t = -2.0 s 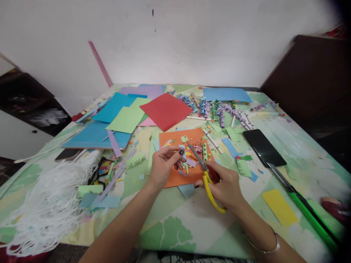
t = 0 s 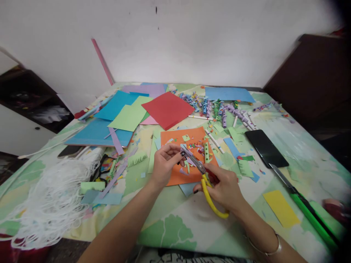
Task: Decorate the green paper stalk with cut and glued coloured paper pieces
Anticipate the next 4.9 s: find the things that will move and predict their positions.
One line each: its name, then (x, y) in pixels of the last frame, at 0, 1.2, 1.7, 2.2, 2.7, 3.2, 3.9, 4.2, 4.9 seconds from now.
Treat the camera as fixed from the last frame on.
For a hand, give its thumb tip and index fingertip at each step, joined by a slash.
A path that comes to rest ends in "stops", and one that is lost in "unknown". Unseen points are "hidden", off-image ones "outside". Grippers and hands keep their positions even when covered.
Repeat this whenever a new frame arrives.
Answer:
scissors with yellow and red handles: (204, 174) (205, 174) (205, 175) (204, 176) (204, 177) (204, 176) (208, 181) (207, 184) (205, 185)
left hand: (185, 154)/(182, 151) (186, 154)/(183, 153) (183, 154)/(182, 153) (178, 159)/(179, 156) (175, 160)/(178, 159) (178, 158)/(178, 157) (187, 157)/(185, 150) (187, 161)/(188, 153) (188, 163)/(185, 153)
right hand: (196, 183)/(199, 167) (197, 182)/(200, 166) (198, 180)/(201, 168) (196, 184)/(200, 168) (195, 189)/(200, 171) (196, 187)/(201, 176) (203, 199)/(201, 185) (211, 202)/(199, 192) (211, 203)/(197, 192)

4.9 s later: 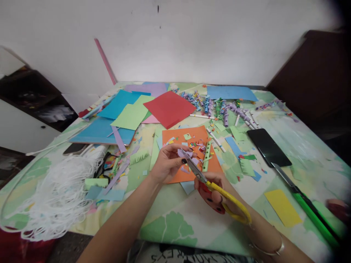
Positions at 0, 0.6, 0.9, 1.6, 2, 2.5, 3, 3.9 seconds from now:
left hand: (189, 161)/(186, 151) (190, 164)/(187, 154) (189, 155)/(190, 152) (190, 156)/(191, 158) (191, 156)/(191, 157) (189, 155)/(190, 157) (188, 155)/(188, 158) (186, 154)/(186, 155)
right hand: (211, 200)/(198, 190) (209, 200)/(197, 190) (204, 194)/(199, 183) (191, 193)/(193, 174) (192, 195)/(194, 175) (192, 195)/(194, 174) (192, 196)/(196, 181) (193, 195)/(194, 176)

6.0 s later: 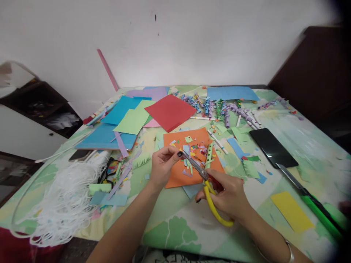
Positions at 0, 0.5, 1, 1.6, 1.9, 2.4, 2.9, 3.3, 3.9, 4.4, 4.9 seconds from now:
scissors with yellow and red handles: (207, 180) (207, 179) (208, 177) (239, 156) (236, 160) (242, 162) stops
small lilac paper piece: (182, 155) (181, 155) (179, 153) (186, 153) (189, 157) (198, 164) (200, 164) (204, 167) (206, 172) (208, 172) (208, 176)
left hand: (181, 154)/(182, 156) (181, 153)/(180, 157) (179, 150)/(179, 153) (185, 152)/(183, 151) (190, 156)/(190, 151) (199, 164)/(199, 161) (199, 163)/(200, 164) (202, 166)/(202, 168) (207, 174)/(205, 171) (208, 176)/(204, 170) (204, 175)/(203, 171)
right hand: (195, 193)/(203, 174) (196, 193)/(203, 176) (203, 186)/(206, 171) (239, 162)/(242, 156) (240, 162)/(240, 159) (200, 166)/(198, 160) (204, 167)/(201, 161) (209, 167)/(207, 159) (210, 171)/(209, 168) (217, 169)/(212, 166) (213, 178)/(207, 169)

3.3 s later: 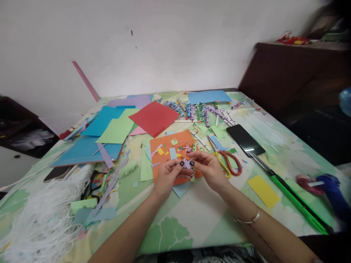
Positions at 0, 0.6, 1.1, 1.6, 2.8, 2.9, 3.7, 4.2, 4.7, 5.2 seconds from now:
left hand: (185, 163)/(187, 165) (189, 169)/(188, 167) (190, 171)/(188, 166) (187, 170)/(187, 168) (183, 167)/(181, 160) (181, 165)/(180, 160) (180, 166)/(180, 161) (180, 169)/(181, 166) (180, 170)/(182, 167) (176, 166)/(180, 164)
right hand: (191, 163)/(189, 156) (192, 166)/(191, 164) (196, 163)/(193, 161) (194, 172)/(188, 164) (190, 166)/(187, 164) (192, 165)/(186, 164) (236, 136)/(236, 135) (230, 133)/(227, 132) (228, 134)/(225, 135) (227, 134)/(224, 133)

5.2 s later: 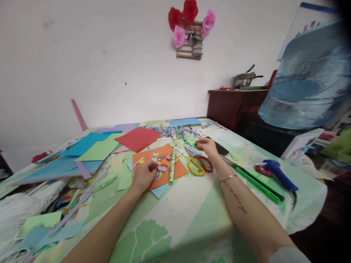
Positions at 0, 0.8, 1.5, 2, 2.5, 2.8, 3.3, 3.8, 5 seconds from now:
small light blue paper strip: hidden (154, 164) (153, 160) (153, 159) (144, 155) (146, 168) stops
left hand: (155, 169)/(159, 167) (137, 162)/(144, 157) (156, 165)/(155, 160) (157, 168)/(156, 159) (150, 158)/(152, 155) (147, 161)/(148, 155) (152, 170)/(153, 161) (149, 164)/(148, 164) (144, 169)/(148, 166)
right hand: (196, 140)/(195, 140) (201, 144)/(197, 142) (177, 157)/(172, 157) (177, 160)/(170, 160) (167, 160)/(165, 159) (162, 155)/(163, 156) (157, 167)/(158, 165) (169, 152)/(169, 151) (165, 172)/(161, 175)

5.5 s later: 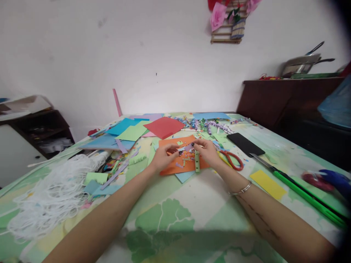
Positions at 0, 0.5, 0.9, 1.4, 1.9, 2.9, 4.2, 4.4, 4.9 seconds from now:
small lilac paper piece: (189, 148) (183, 151) (184, 153) (184, 152) (184, 151) (185, 155) (182, 151) stops
left hand: (181, 152)/(181, 148) (180, 151)/(182, 150) (183, 154)/(181, 153) (183, 153)/(180, 154) (187, 155)/(185, 153) (188, 157)/(186, 157) (185, 152)/(181, 154) (184, 150)/(179, 153) (182, 149)/(177, 148)
right hand: (193, 144)/(189, 145) (185, 151)/(183, 147) (186, 154)/(182, 150) (187, 153)/(182, 149) (185, 152)/(184, 150) (184, 155)/(187, 154) (207, 149)/(205, 148) (221, 159)/(222, 153) (222, 151)/(227, 153)

